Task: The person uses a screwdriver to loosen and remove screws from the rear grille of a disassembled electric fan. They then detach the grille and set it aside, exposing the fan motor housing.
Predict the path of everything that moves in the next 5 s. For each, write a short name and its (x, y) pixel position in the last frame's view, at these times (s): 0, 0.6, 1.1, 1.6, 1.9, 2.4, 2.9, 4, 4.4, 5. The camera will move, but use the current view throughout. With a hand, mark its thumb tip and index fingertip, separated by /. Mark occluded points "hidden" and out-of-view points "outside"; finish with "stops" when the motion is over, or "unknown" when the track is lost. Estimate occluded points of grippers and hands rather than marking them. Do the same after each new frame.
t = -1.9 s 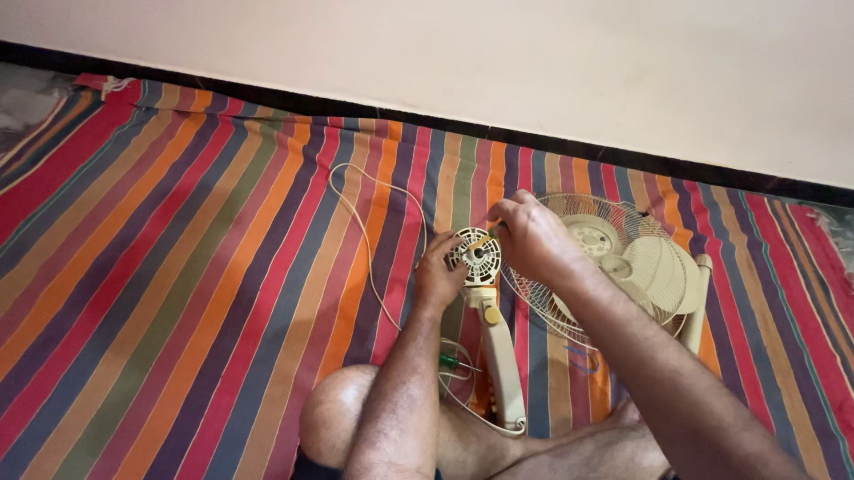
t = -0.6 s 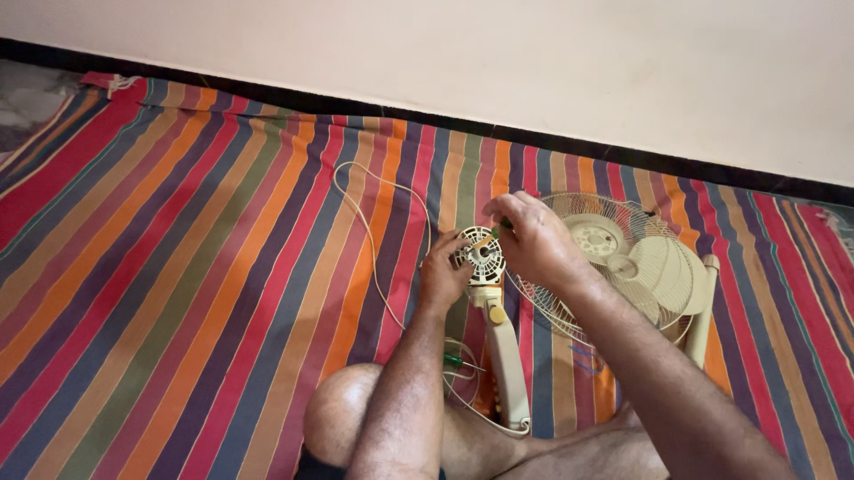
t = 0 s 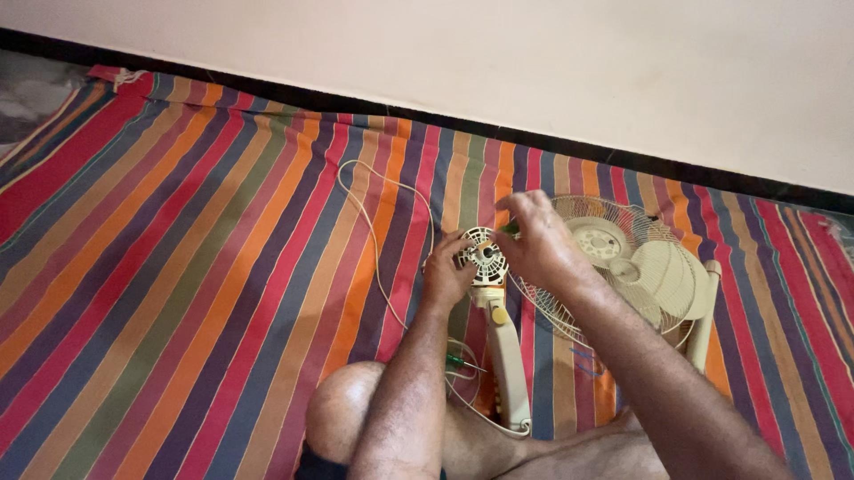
green and yellow screwdriver: (503, 231) (500, 227) (501, 224) (499, 225) (499, 223) (500, 227) (501, 228) (570, 218) (596, 286) (513, 272)
left hand: (471, 264)/(471, 242) (470, 264)/(471, 243) (472, 267)/(472, 245) (472, 265)/(470, 243) (470, 265)/(465, 239) (473, 264)/(465, 236) (473, 264)/(464, 239) (468, 268)/(463, 234) (460, 272)/(457, 233) (464, 288)/(458, 234)
right hand: (504, 231)/(499, 213) (502, 222)/(502, 199) (511, 214)/(508, 196) (514, 214)/(509, 201) (514, 214)/(508, 199) (508, 214)/(505, 204) (513, 213)/(509, 197) (605, 203)/(612, 180) (628, 256)/(636, 242) (491, 272)/(502, 252)

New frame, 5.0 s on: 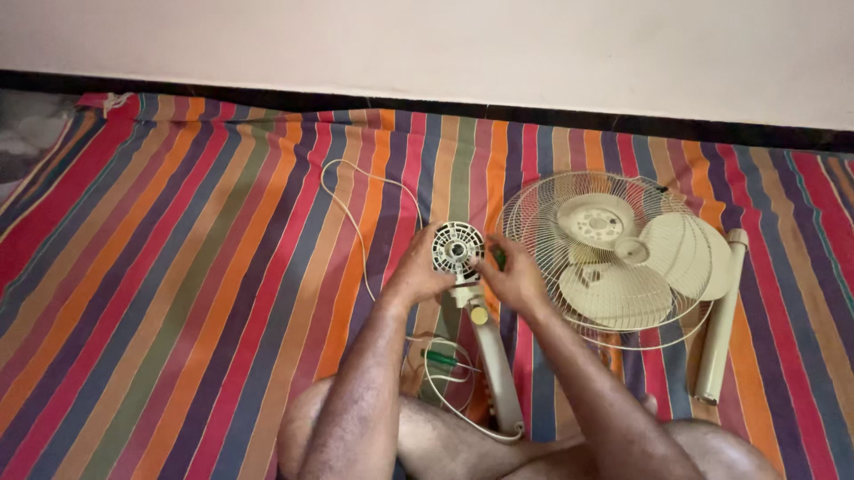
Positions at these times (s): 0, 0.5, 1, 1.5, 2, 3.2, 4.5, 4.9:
green and yellow screwdriver: (499, 259) (505, 308) (509, 312) (508, 314) (507, 316) (513, 302) (564, 320) (566, 321)
round slotted plastic motor grille: (458, 251) (461, 255) (460, 252) (462, 251) (463, 250) (471, 241) (541, 248) (542, 249)
left hand: (449, 280)/(439, 225) (463, 301)/(442, 221) (463, 291)/(431, 222) (463, 288)/(435, 219) (465, 290)/(434, 218) (450, 270)/(441, 223) stops
right hand: (474, 262)/(487, 239) (469, 264)/(478, 246) (480, 255)/(483, 256) (480, 253)/(484, 254) (482, 252)/(484, 256) (502, 240)/(498, 243) (573, 249)/(561, 237) (573, 249)/(559, 236)

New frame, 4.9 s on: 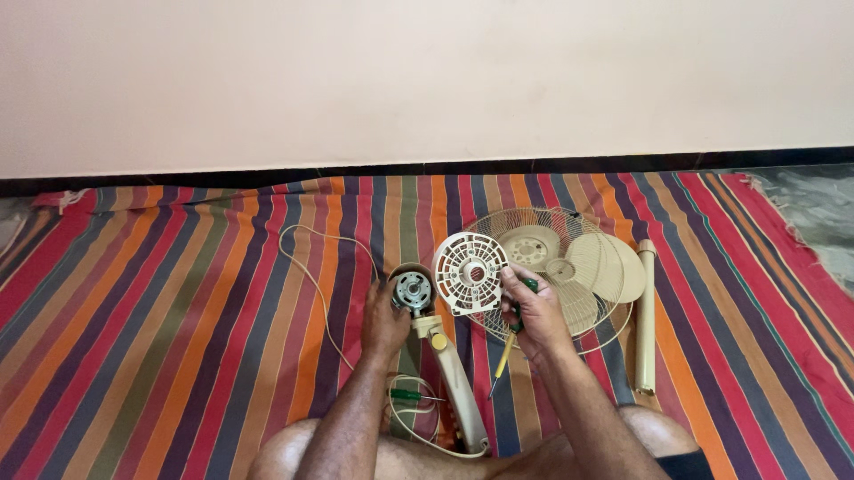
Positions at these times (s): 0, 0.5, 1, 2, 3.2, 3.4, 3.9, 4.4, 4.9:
cream fan body with motor housing: (431, 332) (434, 331) (442, 330) (453, 329) stops
left hand: (407, 312)/(392, 279) (408, 310)/(395, 279) (416, 305)/(409, 276) (435, 292)/(436, 265) (436, 298)/(444, 284) (437, 297)/(445, 286) (447, 303)/(451, 293) (440, 299)/(444, 284) (434, 286)/(430, 258)
right hand: (507, 271)/(496, 262) (503, 273)/(495, 262) (509, 271)/(500, 261) (508, 273)/(500, 258) (506, 281)/(503, 250) (506, 281)/(505, 252) (511, 283)/(512, 251) (509, 281)/(510, 255) (504, 278)/(505, 262)

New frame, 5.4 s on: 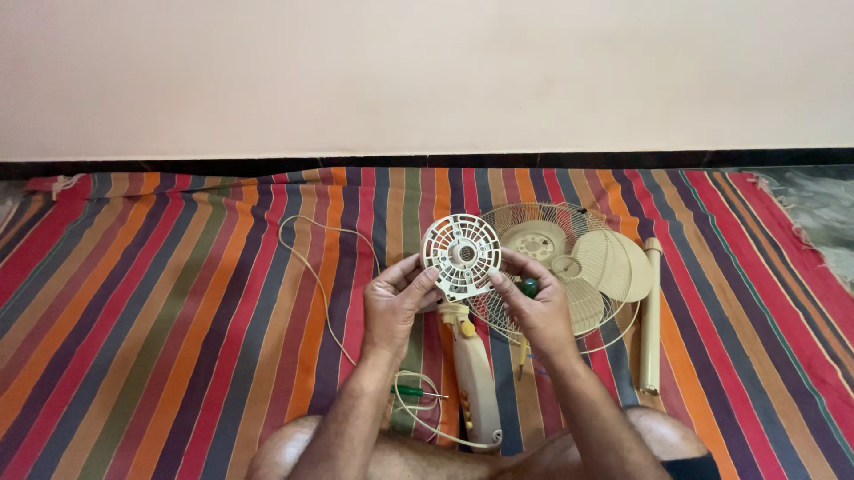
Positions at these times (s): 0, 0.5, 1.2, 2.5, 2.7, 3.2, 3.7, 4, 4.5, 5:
green and yellow screwdriver: (524, 344) (512, 292) (579, 336) (628, 339) (627, 342) (491, 303) (450, 331) stops
round slotted plastic motor grille: (462, 256) (468, 259) (486, 265) (544, 276) (543, 276) (554, 286) stops
cream fan body with motor housing: (460, 323) (460, 323) (460, 323) (460, 323) (455, 312) (459, 315) (424, 320) stops
left hand: (433, 269)/(431, 251) (442, 278)/(437, 255) (464, 290)/(464, 269) (426, 289)/(421, 277) (427, 285)/(419, 267) (431, 283)/(414, 261) (391, 286)/(393, 271) (391, 291)/(394, 272) (386, 293)/(389, 272) (414, 289)/(412, 276)
right hand: (494, 277)/(499, 252) (464, 304)/(505, 242) (474, 306)/(527, 236) (526, 301)/(576, 263) (532, 282)/(571, 258) (473, 302)/(480, 284) (425, 347)/(448, 322) (423, 351)/(448, 328) stops

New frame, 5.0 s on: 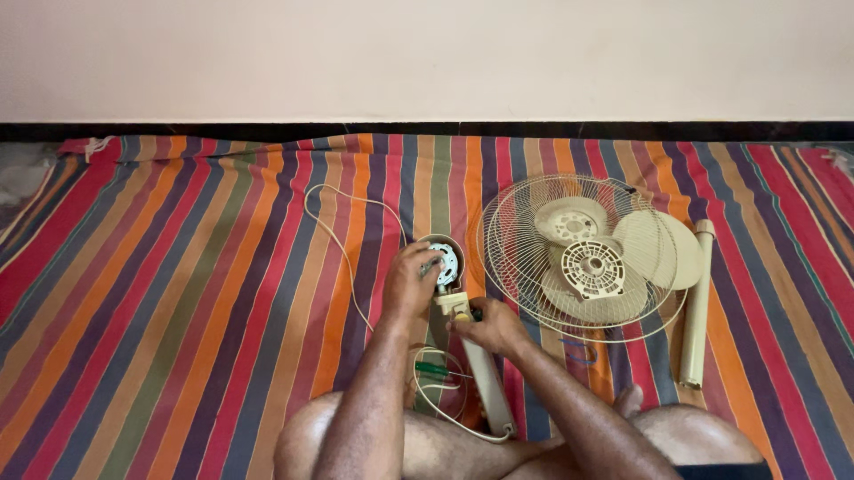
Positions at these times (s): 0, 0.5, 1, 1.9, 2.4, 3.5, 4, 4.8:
green and yellow screwdriver: (476, 313) (474, 313) (474, 312) (478, 315) (479, 315) (488, 324) (509, 380) (509, 380)
cream fan body with motor housing: (452, 305) (451, 303) (452, 302) (454, 305) (454, 305) (433, 250) (491, 269) (490, 277)
left hand: (441, 267)/(440, 253) (443, 262)/(441, 253) (442, 262)/(438, 255) (425, 256)/(417, 240) (434, 265)/(431, 264) (437, 251)/(431, 227) (493, 289)/(467, 224) (484, 300)/(472, 254)
right hand: (450, 327)/(470, 310) (449, 326)/(467, 311) (449, 326)/(468, 311) (452, 326)/(471, 311) (453, 330)/(465, 311) (474, 323)/(478, 321) (552, 252)/(507, 230) (528, 226)/(496, 222)

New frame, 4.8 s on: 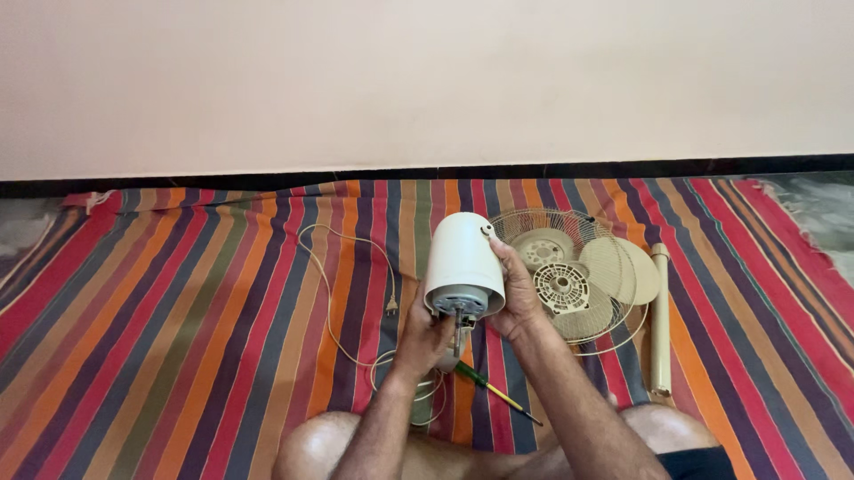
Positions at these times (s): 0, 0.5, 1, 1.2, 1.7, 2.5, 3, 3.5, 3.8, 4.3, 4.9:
cream fan body with motor housing: (464, 283) (465, 278) (468, 281) (466, 281) (478, 291) (466, 283) (445, 274) (454, 279) (452, 287) (450, 314) (445, 301)
left hand: (461, 307)/(450, 269) (458, 300)/(447, 268) (459, 298)/(440, 262) (459, 305)/(452, 272) (455, 309)/(462, 276) (459, 306)/(454, 277) (441, 294)/(434, 271) (464, 321)/(431, 254) (458, 290)/(427, 262) (461, 301)/(413, 273) (455, 289)/(402, 270)
right hand: (495, 240)/(469, 240) (504, 232)/(474, 238) (498, 267)/(480, 242) (496, 259)/(476, 241) (530, 224)/(471, 230) (498, 232)/(467, 229) (470, 271)/(490, 238) (491, 268)/(478, 230) (487, 282)/(483, 243) (513, 324)/(505, 311) (445, 438)/(451, 431)

